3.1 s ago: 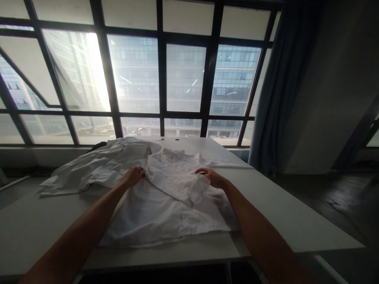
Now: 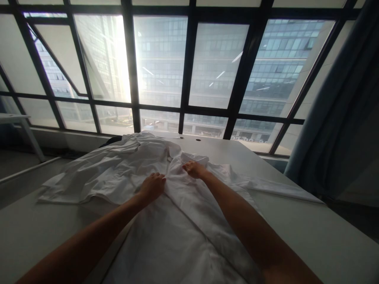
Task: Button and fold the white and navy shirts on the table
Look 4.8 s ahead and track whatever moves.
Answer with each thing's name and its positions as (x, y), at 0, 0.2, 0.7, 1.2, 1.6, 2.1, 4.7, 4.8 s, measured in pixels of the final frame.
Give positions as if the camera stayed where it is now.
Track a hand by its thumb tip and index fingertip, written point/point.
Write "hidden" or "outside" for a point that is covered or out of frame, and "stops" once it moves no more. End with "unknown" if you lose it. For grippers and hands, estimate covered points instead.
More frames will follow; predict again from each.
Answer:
white long-sleeved shirt: (187, 215) (184, 212) (181, 206) (185, 212) (182, 208) (190, 216) (201, 225) (200, 225)
left hand: (165, 179)/(166, 179) (163, 181)/(162, 183) (160, 175)/(156, 182) (173, 188)/(170, 177) (175, 191)/(171, 179) (176, 193)/(172, 181) (186, 203)/(185, 191) (186, 199)/(185, 188)
right hand: (183, 166)/(183, 169) (176, 159)/(176, 156) (176, 158)/(175, 157) (165, 167)/(167, 164) (166, 165)/(169, 160) (178, 173)/(181, 167) unknown

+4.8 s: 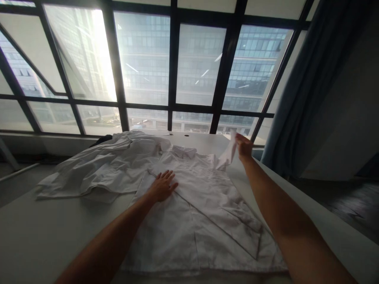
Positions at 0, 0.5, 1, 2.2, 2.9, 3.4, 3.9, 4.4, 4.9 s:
white long-sleeved shirt: (189, 201) (183, 208) (184, 204) (181, 203) (182, 202) (181, 201) (181, 203) (180, 200) (179, 203)
left hand: (177, 182)/(176, 175) (168, 170)/(165, 172) (156, 170)/(154, 168) (142, 208)/(130, 205) (147, 216)/(142, 215) (141, 216)/(145, 210) (140, 202)/(134, 204) (143, 200)/(148, 196) (139, 199)/(140, 199)
right hand: (236, 137)/(234, 135) (184, 200)/(179, 195) (196, 181)/(192, 173) (213, 182)/(203, 177) (218, 175)/(213, 172) (218, 178)/(217, 173) unknown

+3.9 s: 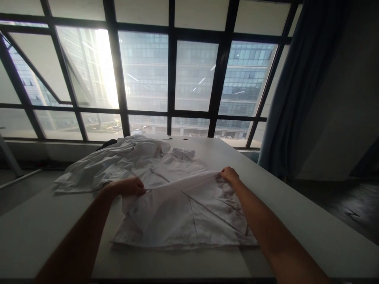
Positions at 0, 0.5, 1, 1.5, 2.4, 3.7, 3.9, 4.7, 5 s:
left hand: (146, 194)/(141, 196) (149, 191)/(152, 190) (145, 192)/(145, 193) (138, 206)/(142, 205) (144, 211)/(149, 200) (170, 197)/(167, 189) (187, 189)/(188, 181) (193, 201)/(195, 188) (195, 205)/(195, 188)

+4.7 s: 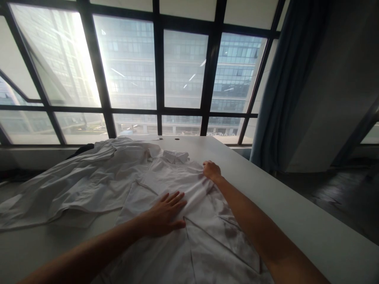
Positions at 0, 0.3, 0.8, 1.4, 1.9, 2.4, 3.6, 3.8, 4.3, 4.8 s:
white long-sleeved shirt: (176, 211) (176, 210) (174, 204) (177, 201) (178, 200) (178, 201) (181, 210) (182, 210) (181, 208) (182, 211)
left hand: (187, 226)/(189, 203) (189, 231)/(189, 203) (171, 185)/(170, 177) (162, 165)/(160, 160) (158, 159)/(156, 162) (163, 163)/(160, 158) (181, 220)/(185, 200) (170, 219)/(174, 200) (138, 200)/(131, 196) (132, 217)/(121, 219)
right hand: (202, 169)/(202, 166) (190, 169)/(192, 164) (190, 165)/(193, 160) (191, 163)/(196, 159) (195, 160)/(197, 158) (193, 162)/(196, 159) (190, 188)/(191, 180) (200, 189)/(203, 180) (222, 188)/(228, 185) (230, 199)/(235, 200)

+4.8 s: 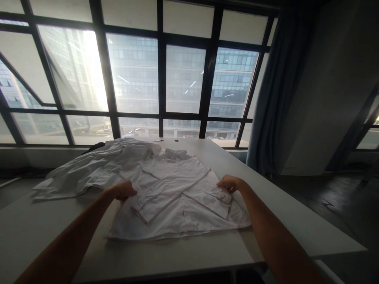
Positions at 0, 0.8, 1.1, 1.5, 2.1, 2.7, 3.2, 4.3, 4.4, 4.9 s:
white long-sleeved shirt: (176, 193) (189, 193) (192, 193) (191, 193) (180, 192) (181, 192) (182, 194) (183, 206) stops
left hand: (139, 195)/(130, 196) (178, 195)/(177, 186) (184, 196)/(182, 186) (176, 209)/(179, 194) (177, 212)/(180, 194) (182, 219)/(186, 198) (185, 227)/(193, 206) (178, 224)/(189, 209) (180, 224)/(189, 215) (187, 185)/(183, 177)
right hand: (216, 186)/(220, 187) (215, 186)/(217, 185) (217, 187)/(216, 185) (214, 184)/(212, 182) (179, 196)/(179, 188) (185, 205)/(181, 186) (184, 187)/(183, 179) (187, 191)/(184, 188) (190, 188)/(186, 185) (195, 165)/(193, 163)

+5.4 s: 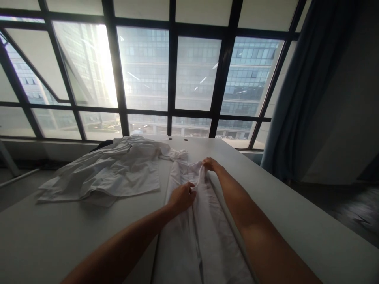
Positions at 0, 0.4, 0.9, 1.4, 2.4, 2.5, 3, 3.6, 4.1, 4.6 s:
white long-sleeved shirt: (194, 217) (193, 215) (194, 218) (189, 209) (189, 202) (189, 202) (190, 203) (191, 204) (189, 206) (187, 197)
left hand: (194, 191)/(194, 186) (193, 191)/(196, 187) (194, 191)/(196, 187) (180, 176)/(178, 168) (177, 159)/(177, 160) (177, 156)/(176, 157) (178, 158)/(175, 157) (185, 170)/(182, 163) (184, 170)/(183, 164) (182, 162)/(182, 157)
right hand: (203, 164)/(202, 167) (197, 162)/(198, 163) (193, 175)/(197, 170) (190, 172)/(195, 166) (196, 167)/(195, 165) stops

